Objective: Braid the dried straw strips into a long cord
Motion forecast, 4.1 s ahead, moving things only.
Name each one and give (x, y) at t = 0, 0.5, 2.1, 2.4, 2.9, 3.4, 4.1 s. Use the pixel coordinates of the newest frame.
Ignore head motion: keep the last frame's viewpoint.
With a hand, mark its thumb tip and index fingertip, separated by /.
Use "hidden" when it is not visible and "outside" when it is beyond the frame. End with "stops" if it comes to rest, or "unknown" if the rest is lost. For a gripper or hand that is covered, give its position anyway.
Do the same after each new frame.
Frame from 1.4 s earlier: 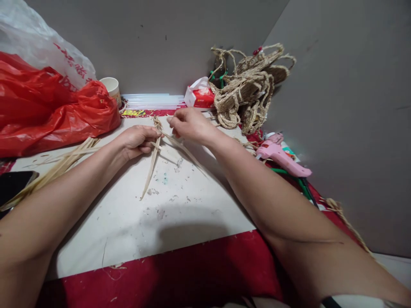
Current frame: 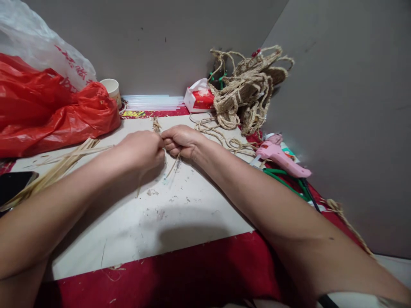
left hand: (162, 154)/(156, 157) (159, 138)/(159, 142) (160, 142)/(149, 142) (160, 142)/(150, 143) (160, 139)/(157, 143) (156, 143)/(153, 148) (165, 143)/(162, 150)

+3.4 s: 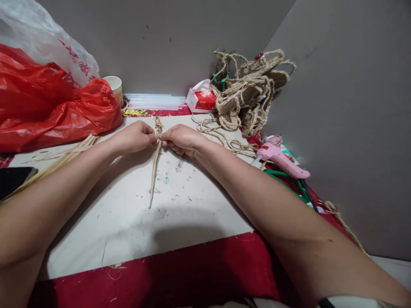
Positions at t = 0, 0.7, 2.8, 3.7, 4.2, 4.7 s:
left hand: (159, 141)/(156, 146) (169, 141)/(166, 148) unknown
right hand: (159, 138)/(166, 142) (160, 138)/(164, 138) (82, 113)/(96, 123) (166, 135)/(170, 141) (163, 138)/(167, 138) (168, 136)/(168, 144)

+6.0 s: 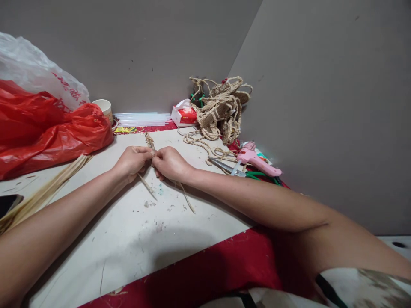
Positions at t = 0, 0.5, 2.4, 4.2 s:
right hand: (154, 160)/(153, 169) (161, 136)/(164, 147) (155, 153)/(157, 154) unknown

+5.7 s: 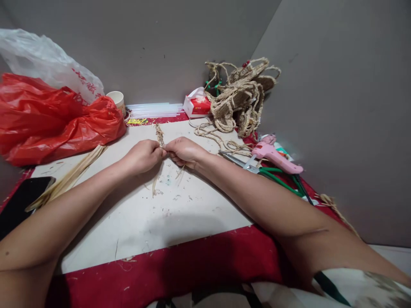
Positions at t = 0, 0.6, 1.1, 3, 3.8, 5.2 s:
wide dried straw strip: hidden hidden hidden (130, 183) (156, 176) (166, 178)
left hand: (163, 151)/(159, 159) (167, 172)/(169, 168) (144, 164)/(138, 171) (135, 162)/(133, 156) (158, 158)/(148, 160) (161, 153)/(154, 157)

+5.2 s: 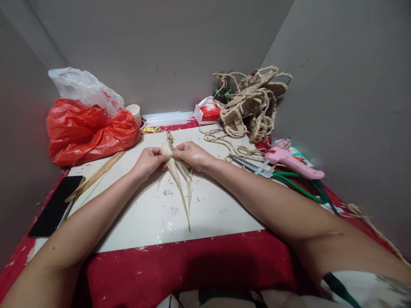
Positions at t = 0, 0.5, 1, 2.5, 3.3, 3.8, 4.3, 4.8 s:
wide dried straw strip: (177, 180) (178, 185) (180, 190) (186, 187) (186, 178) (181, 186) (171, 184) (170, 190)

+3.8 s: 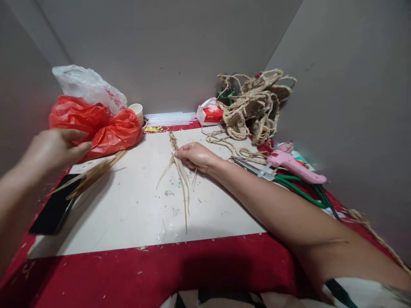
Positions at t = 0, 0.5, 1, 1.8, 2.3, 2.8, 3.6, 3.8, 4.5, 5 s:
wide dried straw strip: (182, 187) (172, 184) (171, 190) (167, 191) (167, 189) (170, 191) (177, 188) (182, 189) (187, 193) (193, 192)
left hand: (90, 151)/(90, 143) (177, 147)/(172, 149) (177, 152)/(172, 152) (180, 153)/(175, 157) (177, 152)/(171, 153) (177, 150)/(170, 152) (175, 154)/(172, 151) (173, 154)/(174, 153) (179, 150)/(172, 155) (177, 150)/(171, 153)

